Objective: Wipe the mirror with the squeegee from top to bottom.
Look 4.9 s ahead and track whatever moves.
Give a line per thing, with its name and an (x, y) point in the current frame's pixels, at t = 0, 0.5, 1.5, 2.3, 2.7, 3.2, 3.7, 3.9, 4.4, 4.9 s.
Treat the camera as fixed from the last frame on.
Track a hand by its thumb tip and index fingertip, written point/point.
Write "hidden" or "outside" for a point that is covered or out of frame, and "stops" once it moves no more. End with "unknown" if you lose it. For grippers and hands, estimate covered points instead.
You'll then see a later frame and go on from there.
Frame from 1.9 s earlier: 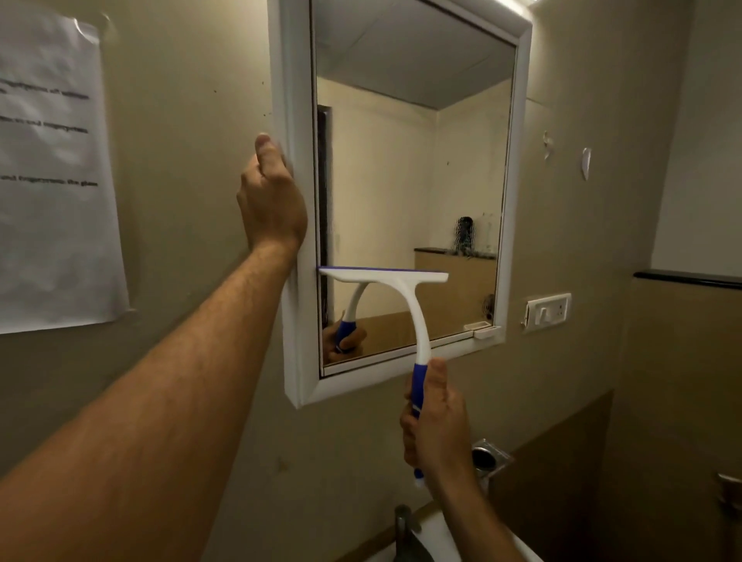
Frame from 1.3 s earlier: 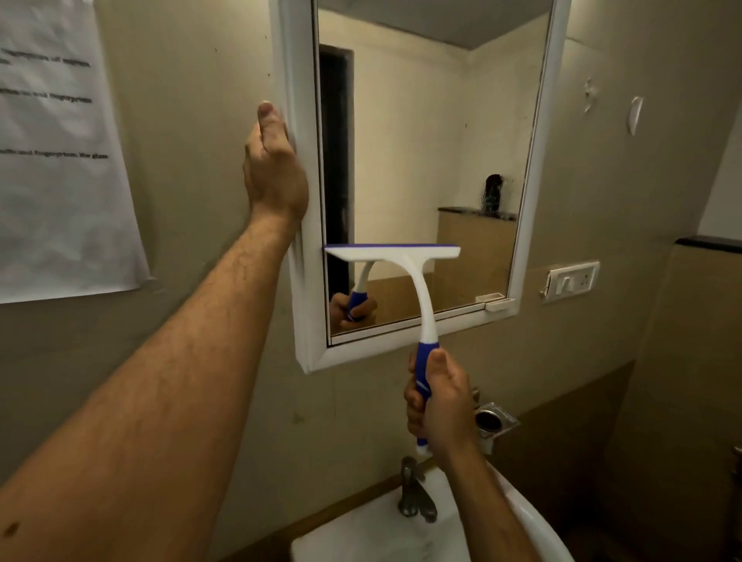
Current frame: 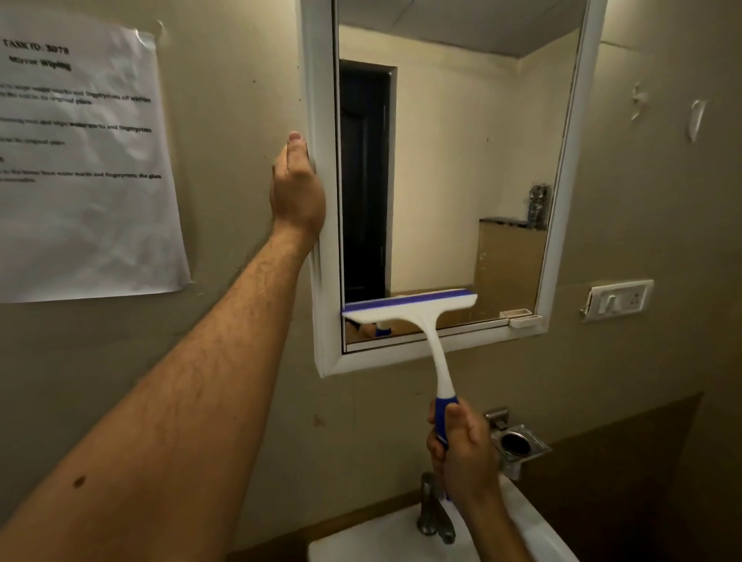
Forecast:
white squeegee with blue handle: (443, 377) (440, 376) (444, 354) (497, 360) (509, 284) (511, 324) (517, 296) (543, 167) (545, 130) (554, 92)
left hand: (292, 138)/(301, 139) (290, 139)/(303, 144) (288, 142)/(297, 144) (287, 148)/(288, 151) (288, 147)/(291, 155) (285, 155)/(292, 157) (290, 157)/(316, 158) (298, 135)/(325, 152) (332, 30)/(396, 81) (496, 109)/(481, 119)
right hand: (449, 399)/(426, 417) (446, 402)/(424, 418) (449, 383)/(429, 396) (502, 383)/(481, 397) (516, 306)/(490, 322) (518, 343)/(499, 357) (523, 314)/(501, 322) (555, 184)/(536, 190) (558, 149)/(532, 163) (567, 107)/(532, 137)

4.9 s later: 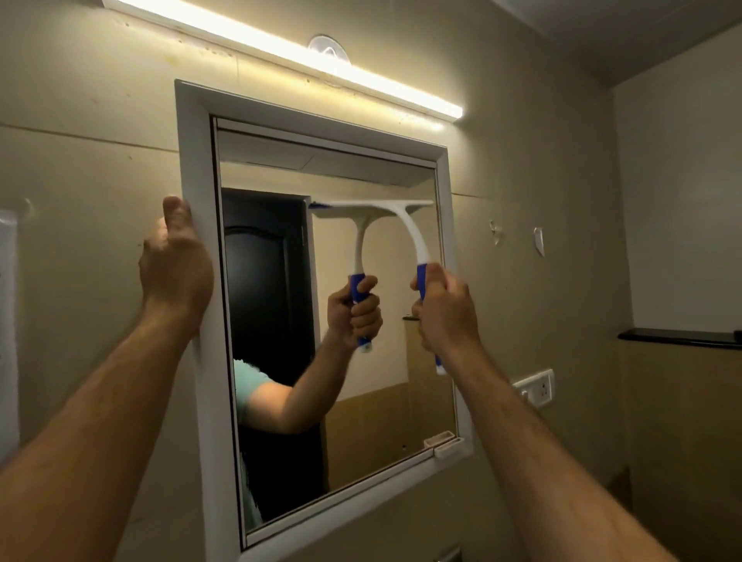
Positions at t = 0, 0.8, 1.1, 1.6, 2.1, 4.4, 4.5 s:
white squeegee with blue handle: (421, 249) (430, 223) (434, 247) (435, 286) (434, 295) (440, 358) (443, 382)
left hand: (371, 273)/(361, 278) (377, 262)/(376, 274) (372, 283)/(374, 296) (396, 312)/(389, 327) (383, 319)/(375, 330) (375, 382)/(361, 394) (291, 395)/(317, 407)
right hand: (433, 261)/(412, 283) (439, 237)/(420, 258) (443, 259)/(425, 282) (445, 298)/(426, 320) (444, 307)/(422, 328) (452, 381)/(428, 422) (455, 403)/(431, 444)

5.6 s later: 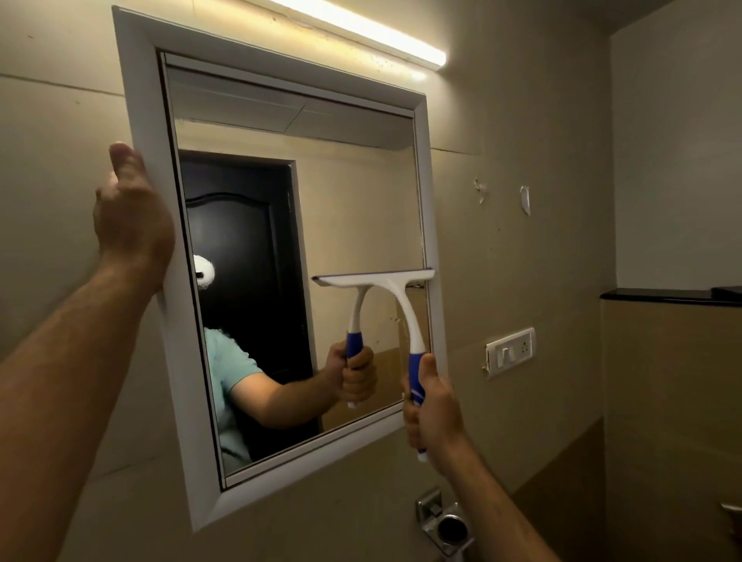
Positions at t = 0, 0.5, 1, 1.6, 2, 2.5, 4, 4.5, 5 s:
white squeegee with blue handle: (415, 335) (414, 311) (419, 302) (417, 319) (422, 353) (425, 411) (415, 302) (421, 350) (430, 389)
left hand: (270, 281)/(302, 312) (327, 317)/(331, 349) (118, 147)/(131, 161) (330, 336)/(303, 336) (123, 202)/(157, 224) (132, 238)/(169, 256) unknown
right hand: (427, 355)/(402, 388) (428, 329)/(408, 370) (431, 322)/(402, 344) (425, 334)/(406, 364) (429, 371)/(411, 399) (435, 430)/(416, 451) (429, 308)/(406, 347) (434, 361)/(411, 396) (443, 401)/(418, 436)

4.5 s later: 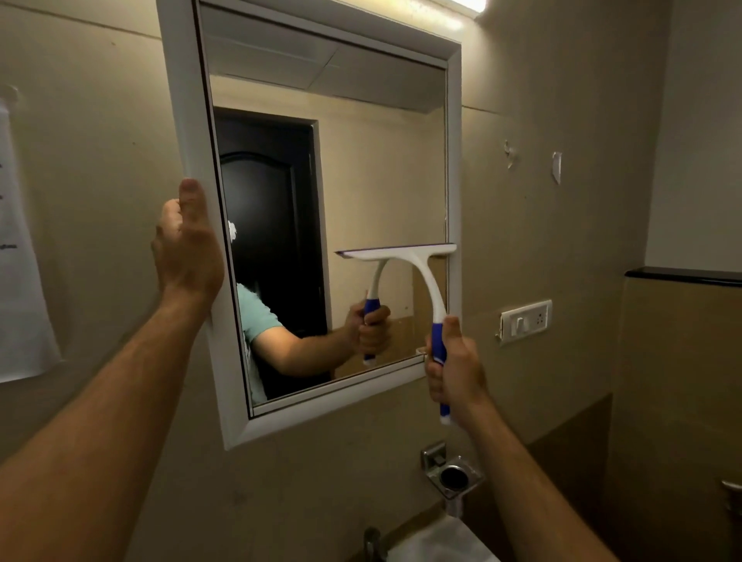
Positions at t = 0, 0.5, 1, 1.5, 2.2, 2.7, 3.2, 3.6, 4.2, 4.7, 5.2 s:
white squeegee with blue handle: (438, 306) (444, 344) (443, 382) (438, 377) (437, 352) (444, 391) (443, 397) (371, 382) (352, 416) (352, 404) (354, 350)
left hand: (180, 180)/(210, 218) (192, 254)/(211, 275) (200, 276)/(217, 293) (202, 274)/(217, 295) (199, 275)/(214, 298) (202, 277)/(216, 296) (200, 277)/(216, 294) (190, 278)/(216, 295) (186, 278)/(208, 268) (187, 279)/(211, 269) (196, 276)/(219, 295)
right hand: (450, 316)/(425, 349) (456, 355)/(430, 387) (456, 392)/(434, 423) (449, 387)/(424, 420) (453, 360)/(428, 398) (458, 398)/(438, 432) (459, 402)/(435, 443) (383, 395)/(357, 432) (359, 447)/(346, 440) (356, 434)/(342, 429) (365, 386)/(352, 376)

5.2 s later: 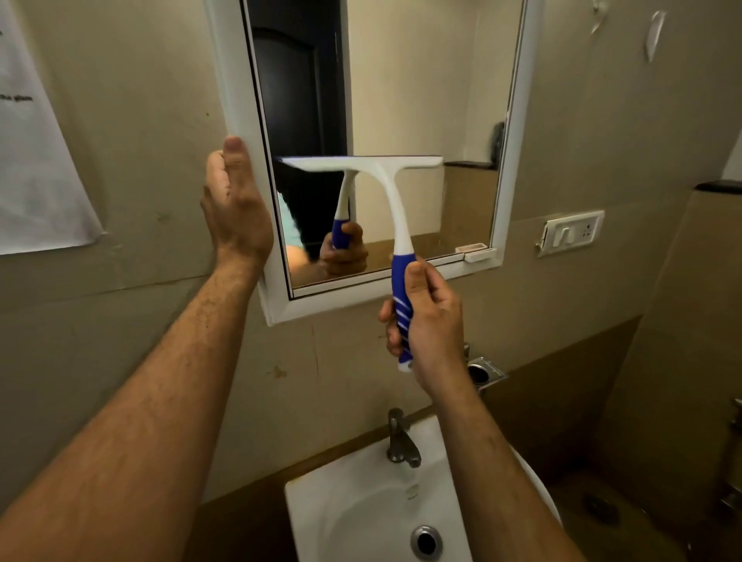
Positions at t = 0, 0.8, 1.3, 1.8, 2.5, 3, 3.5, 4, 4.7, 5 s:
white squeegee with blue handle: (401, 232) (487, 236) outside outside (521, 31) (531, 49) (518, 123) (517, 134) (504, 164) (484, 224)
left hand: (229, 141)/(254, 166) (224, 137)/(253, 164) (225, 114)/(263, 149) (448, 62)/(410, 72) (435, 86)/(420, 106) (222, 26)/(239, 77) (223, 20)/(237, 83) (213, 20)/(235, 76) (215, 15)/(238, 74) (210, 19)/(235, 72)
right hand: (413, 267)/(396, 261) (500, 255)/(468, 275) outside/(528, 37) (560, 21)/(512, 70) (535, 58)/(494, 97) (542, 78)/(498, 116) (530, 144)/(494, 172) (530, 157)/(494, 187) (514, 189)/(478, 214) (497, 247)/(464, 267)

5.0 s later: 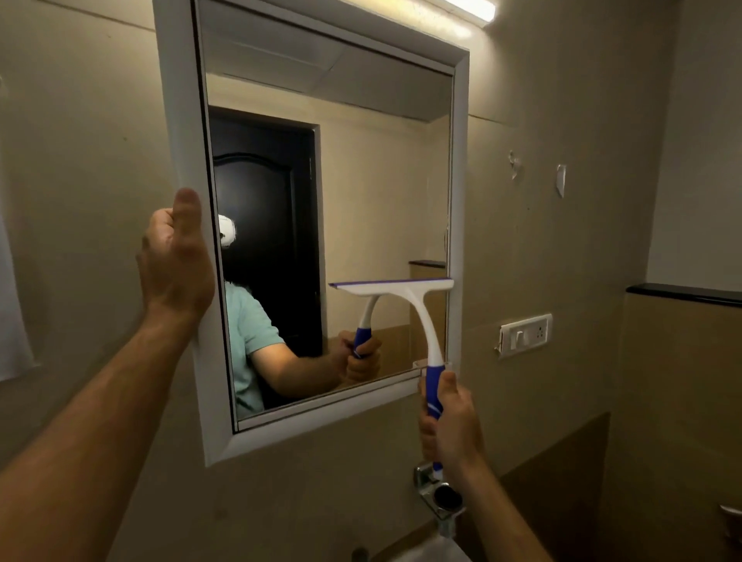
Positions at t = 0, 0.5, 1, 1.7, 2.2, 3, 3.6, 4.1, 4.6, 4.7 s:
white squeegee with blue handle: (434, 346) (437, 349) (446, 367) (456, 364) (428, 398) (389, 356) (349, 346) (346, 395) (352, 474) (354, 477)
left hand: (175, 190)/(199, 220) (177, 192)/(198, 224) (175, 196)/(202, 225) (177, 230)/(202, 251) (179, 231)/(202, 252) (166, 231)/(192, 233) (171, 230)/(200, 251) stops
right hand: (446, 370)/(418, 389) (449, 371)/(424, 387) (455, 394)/(428, 410) (470, 386)/(442, 405) (443, 420)/(419, 444) (404, 380)/(380, 401) (360, 371)/(339, 396) (355, 425)/(335, 447) (363, 506)/(344, 543) (365, 510)/(344, 545)

